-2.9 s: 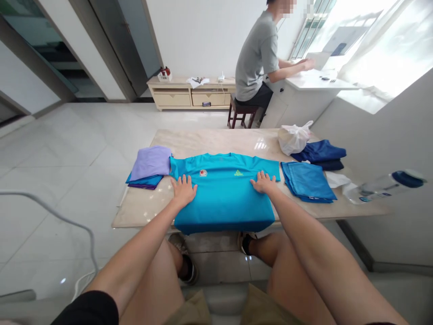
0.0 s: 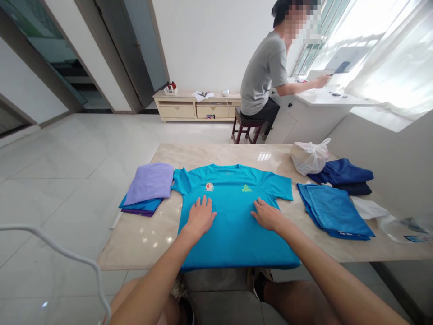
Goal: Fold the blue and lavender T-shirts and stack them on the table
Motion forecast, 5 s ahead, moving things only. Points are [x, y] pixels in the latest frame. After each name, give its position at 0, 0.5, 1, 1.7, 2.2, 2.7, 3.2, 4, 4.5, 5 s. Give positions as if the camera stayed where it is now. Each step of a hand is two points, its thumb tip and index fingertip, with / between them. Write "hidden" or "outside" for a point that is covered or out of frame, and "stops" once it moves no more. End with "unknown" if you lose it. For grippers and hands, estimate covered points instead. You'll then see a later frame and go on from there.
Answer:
turquoise T-shirt: [233, 215] [233, 215] [228, 215] [223, 216] stops
left hand: [213, 214]/[210, 201] [210, 222]/[208, 207] [215, 217]/[212, 205] [212, 214]/[209, 203] [207, 212]/[205, 200] [220, 228]/[220, 211] [213, 220]/[213, 207] [196, 206]/[193, 193] [195, 200]/[186, 194] [188, 201]/[179, 194]
right hand: [251, 213]/[254, 203] [261, 202]/[262, 203] [284, 201]/[290, 198] [238, 210]/[234, 200] [250, 211]/[248, 198] [245, 195]/[247, 183] [245, 185]/[251, 176] [221, 227]/[221, 216] [237, 211]/[237, 207] [241, 217]/[242, 211]

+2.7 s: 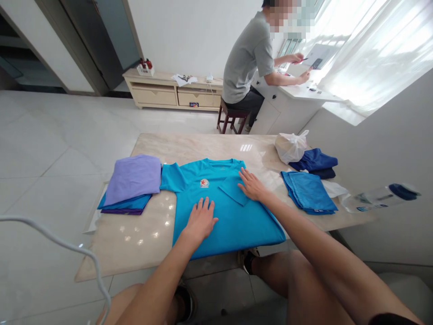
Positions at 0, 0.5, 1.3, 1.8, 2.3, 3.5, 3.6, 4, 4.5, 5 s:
turquoise T-shirt: [223, 206] [223, 206] [223, 206] [223, 206] [217, 208] [231, 205] [231, 206] [232, 205] [225, 205] [221, 206]
left hand: [216, 218]/[214, 202] [208, 212]/[207, 199] [190, 199]/[185, 186] [188, 194]/[177, 188] [181, 195]/[170, 188] [223, 209]/[225, 195] [224, 210]/[225, 196] [226, 201]/[224, 185] [216, 201]/[216, 188] [172, 171]/[166, 167]
right hand: [237, 185]/[238, 173] [236, 175]/[241, 166] [218, 217]/[216, 207] [233, 201]/[232, 197] [237, 206]/[236, 200] [243, 205]/[242, 198] [244, 206]/[243, 199] [245, 208]/[244, 201] [244, 209]/[243, 203] [240, 210]/[239, 204]

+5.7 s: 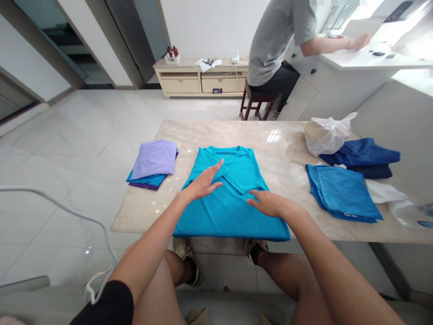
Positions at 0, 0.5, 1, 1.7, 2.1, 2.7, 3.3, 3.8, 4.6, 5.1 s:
turquoise T-shirt: [229, 191] [230, 191] [230, 191] [226, 193] [227, 204] [228, 201] [228, 180] [229, 161] [228, 173] [228, 172]
left hand: [220, 180]/[223, 162] [224, 193]/[228, 180] [224, 188]/[224, 173] [219, 191]/[221, 178] [208, 196]/[210, 189] [206, 170]/[203, 167] [203, 124]/[199, 120] [200, 140]/[199, 136] [192, 201]/[194, 201] [205, 200]/[207, 191]
right hand: [247, 200]/[249, 194] [247, 201]/[249, 194] [247, 197]/[247, 190] [235, 198]/[239, 183] unknown

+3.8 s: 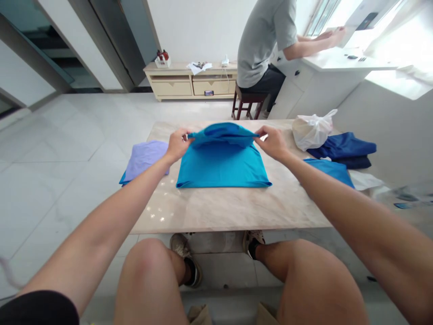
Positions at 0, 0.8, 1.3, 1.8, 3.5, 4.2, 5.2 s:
turquoise T-shirt: [223, 158] [222, 170] [222, 169] [221, 168] [223, 194] [219, 196] [205, 194]
left hand: [193, 139]/[193, 135] [188, 199]/[190, 200] [201, 197]/[203, 188] [229, 196]/[230, 184] [262, 225]/[258, 225] [242, 207]/[238, 206] [216, 200]/[211, 206]
right hand: [255, 137]/[255, 136] [260, 201]/[257, 200] [248, 197]/[245, 189] [244, 189]/[239, 180] [264, 177]/[269, 188] [254, 165]/[257, 168] [222, 152]/[223, 152]

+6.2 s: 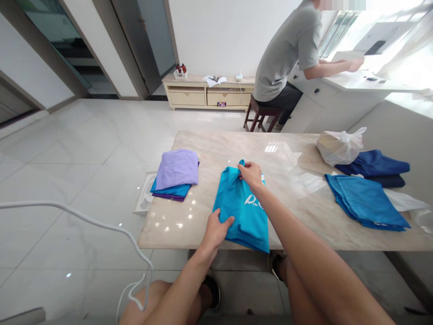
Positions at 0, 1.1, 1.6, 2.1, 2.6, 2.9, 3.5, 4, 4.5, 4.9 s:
turquoise T-shirt: [242, 207] [241, 207] [239, 208] [241, 205] [244, 206] [243, 207] [250, 197] [245, 176] [246, 199] [241, 200]
left hand: [236, 214]/[227, 208] [217, 206]/[216, 203] [218, 210]/[218, 208] [225, 211]/[222, 208] [224, 200]/[220, 194] [228, 191]/[222, 187] [238, 183]/[230, 188] [223, 168]/[213, 174] [217, 180]/[213, 181] [236, 212]/[235, 205]
right hand: [237, 166]/[239, 166] [245, 174]/[241, 169] [236, 167]/[234, 167] [267, 192]/[268, 193] [266, 196]/[266, 199] [256, 193]/[259, 199] [262, 181]/[261, 184] [269, 164]/[275, 170] [262, 171]/[267, 171] [253, 192]/[250, 184]

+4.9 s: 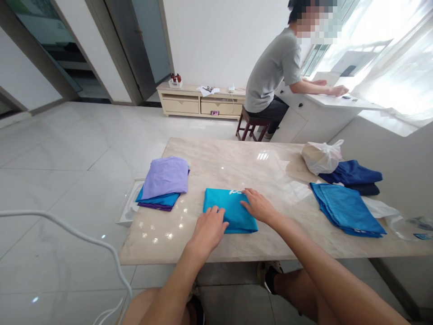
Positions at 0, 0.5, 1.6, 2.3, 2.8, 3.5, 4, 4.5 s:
turquoise T-shirt: [230, 210] [230, 211] [241, 204] [249, 197] [235, 199] [330, 220] [432, 198] [369, 208]
left hand: [225, 223]/[224, 215] [225, 220]/[222, 217] [231, 207]/[229, 202] [235, 179]/[231, 179] [224, 177]/[224, 179] [249, 204]/[242, 194] [270, 202]/[261, 198] [267, 203]/[260, 200]
right hand: [242, 201]/[240, 193] [240, 208]/[244, 195] [252, 194]/[260, 200] [275, 168]/[264, 171] [250, 169]/[241, 179] [343, 197]/[342, 196] outside [387, 246]/[391, 247]

